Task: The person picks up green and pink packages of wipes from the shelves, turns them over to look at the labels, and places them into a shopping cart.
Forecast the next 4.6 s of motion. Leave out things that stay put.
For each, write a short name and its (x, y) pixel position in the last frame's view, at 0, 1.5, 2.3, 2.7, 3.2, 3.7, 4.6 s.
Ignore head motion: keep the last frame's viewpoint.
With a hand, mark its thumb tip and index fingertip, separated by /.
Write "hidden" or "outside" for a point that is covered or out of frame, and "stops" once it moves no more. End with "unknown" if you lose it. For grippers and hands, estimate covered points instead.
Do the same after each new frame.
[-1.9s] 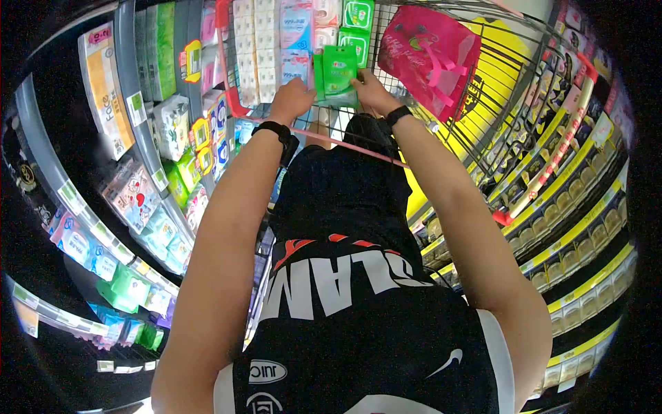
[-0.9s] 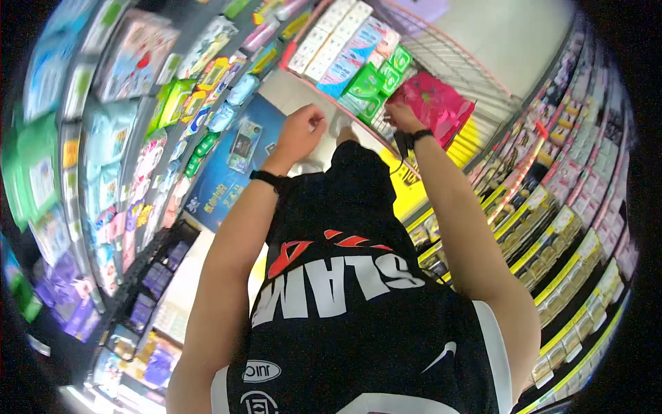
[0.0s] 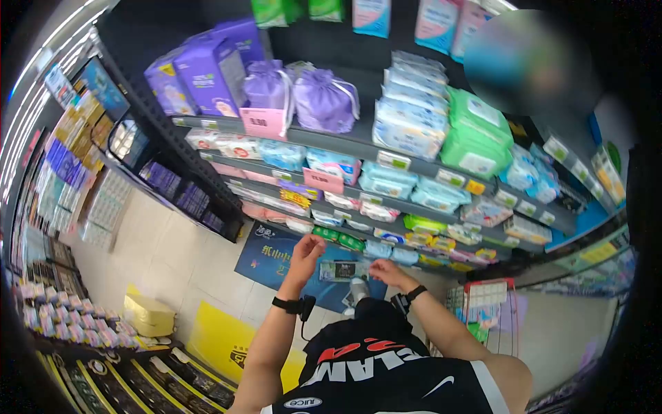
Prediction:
green wipes pack: (271, 10) (256, 9) (239, 85) (327, 236) (368, 310) (433, 341) (484, 347)
left hand: (324, 243)/(324, 243) (252, 18)/(259, 21) (216, 115)/(220, 108) (290, 239)/(292, 231) (343, 323)/(365, 307) (406, 362)/(426, 353) (486, 342)/(490, 336)
right hand: (370, 270)/(369, 270) (331, 212)/(332, 217) (305, 233)/(304, 234) (317, 230)/(328, 211) (374, 312)/(382, 302) (418, 346)/(429, 336) (480, 351)/(482, 352)

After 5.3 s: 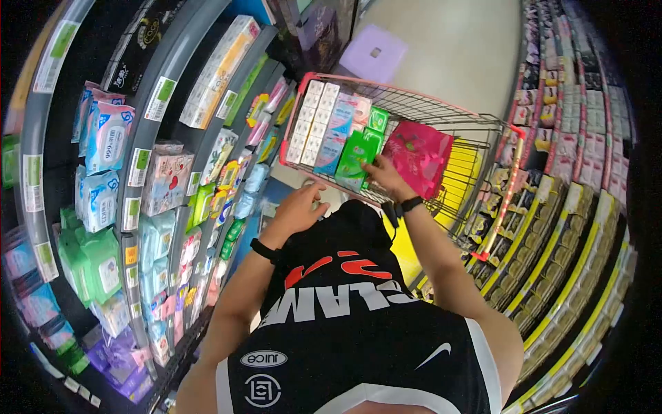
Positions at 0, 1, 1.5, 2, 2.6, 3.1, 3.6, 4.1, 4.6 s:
green wipes pack: (358, 158) (334, 146) stops
green wipes pack: (78, 359) (78, 359) (78, 359) (78, 359) (78, 359) (78, 359) (78, 359) (78, 361) (98, 384)
left hand: (327, 205)/(323, 188) (321, 251)/(312, 235) (279, 315)/(269, 304) (266, 344)/(258, 337) (210, 387)/(205, 383) outside outside (91, 375)/(87, 362) (105, 394)/(102, 389)
right hand: (363, 165)/(363, 162) (352, 157)/(352, 161) (250, 264)/(256, 263) (241, 324)/(243, 319) (224, 337)/(224, 332) (202, 334)/(202, 330) (186, 326)/(186, 323) (191, 330)/(194, 325) (198, 332)/(201, 327)

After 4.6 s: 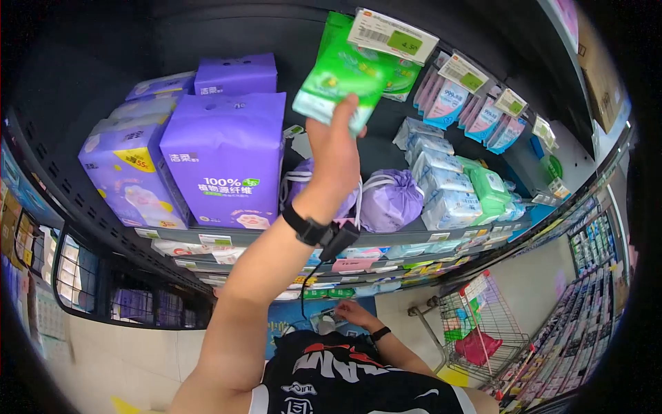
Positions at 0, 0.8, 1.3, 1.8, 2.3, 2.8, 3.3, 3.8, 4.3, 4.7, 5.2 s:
green wipes pack: (341, 83) (422, 272) (471, 323) (481, 346) (487, 336) (487, 316) (486, 295) (483, 299) stops
left hand: (352, 95)/(344, 89) (424, 323)/(437, 292) (468, 333)/(475, 313) (489, 345)/(492, 329) (495, 336)/(495, 328) (499, 315)/(491, 315) (495, 304)/(492, 287) (485, 299)/(481, 295) (468, 335)/(465, 331) (472, 343)/(468, 337) (394, 391)/(393, 390)
right hand: (334, 311)/(336, 312) (417, 300)/(415, 275) (486, 327)/(471, 315) (497, 354)/(488, 339) (497, 345)/(499, 341) (512, 318)/(511, 315) (509, 328)/(508, 326) (513, 325)/(511, 323) (502, 322)/(500, 320) (484, 352)/(481, 349) (430, 407)/(424, 400)

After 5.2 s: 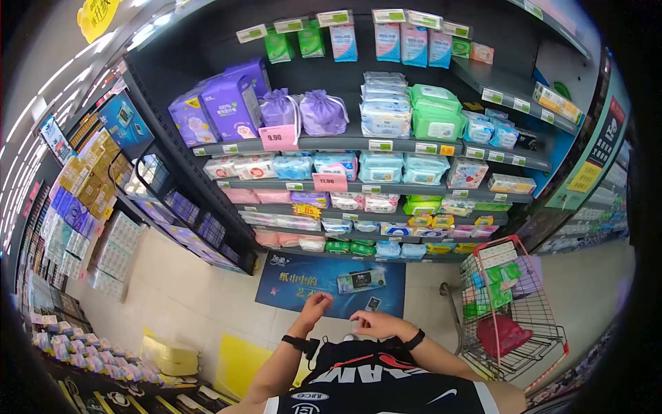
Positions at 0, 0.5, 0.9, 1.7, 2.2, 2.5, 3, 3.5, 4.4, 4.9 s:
green wipes pack: (277, 47) (277, 47) (277, 47) (277, 47) (277, 47) (273, 50) (272, 59) (292, 97) (464, 229) (482, 280)
left hand: (330, 299)/(331, 300) (288, 278)/(294, 278) (243, 213)/(252, 209) (255, 70)/(265, 66) (258, 59)/(268, 59) (260, 57)/(268, 56) (256, 62)/(262, 58) (279, 108)/(285, 104) (431, 235)/(453, 226) (472, 279)/(489, 268)
right hand: (356, 332)/(354, 322) (322, 322)/(321, 310) (313, 290)/(311, 281) (338, 231)/(340, 226) (323, 209)/(327, 204) (312, 203)/(318, 198) (308, 198)/(314, 195) (323, 177)/(324, 173) (467, 242)/(457, 227) (482, 293)/(476, 280)

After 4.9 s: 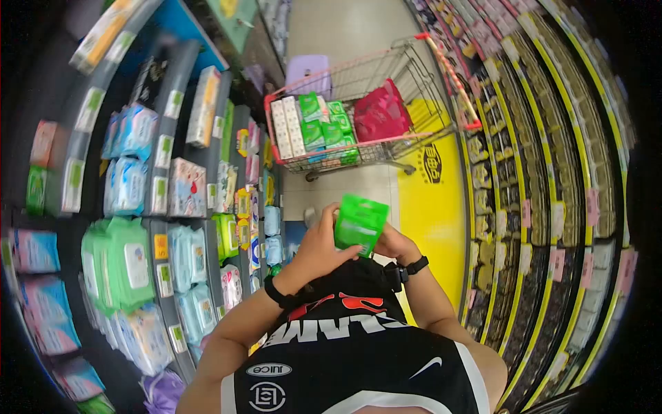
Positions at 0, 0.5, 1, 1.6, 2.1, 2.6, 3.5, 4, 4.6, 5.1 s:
green wipes pack: (360, 226) (360, 128) (356, 97) (334, 96) (324, 96) (339, 112) hidden hidden hidden hidden
left hand: (359, 245)/(342, 210) (354, 148)/(354, 131) (328, 96)/(335, 90) (315, 99)/(311, 97) (334, 103)/(327, 102) (326, 124)/(318, 121) (306, 291)/(296, 286) (291, 336)/(285, 333) (215, 404)/(212, 403) outside
right hand: (371, 213)/(347, 213) (366, 147)/(373, 131) (360, 110)/(357, 110) (334, 100)/(336, 92) (327, 102)/(326, 99) (342, 118)/(342, 119) (290, 231)/(292, 224) (276, 268)/(282, 265) (254, 261)/(259, 259) (263, 274)/(266, 272)

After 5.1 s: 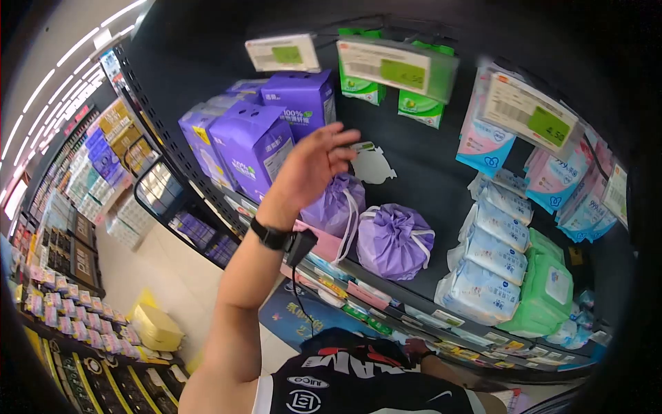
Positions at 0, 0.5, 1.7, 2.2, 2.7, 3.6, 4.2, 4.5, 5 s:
green wipes pack: (361, 79) (361, 79) (313, 116) (410, 301) outside outside outside outside outside
left hand: (324, 134)/(341, 131) (328, 88)/(345, 93) (269, 142)/(289, 132) (371, 328)/(383, 295) outside outside outside outside outside
right hand: (403, 341)/(402, 344) (403, 347)/(401, 348) (369, 371)/(367, 372) (399, 387)/(397, 386) outside outside outside outside outside

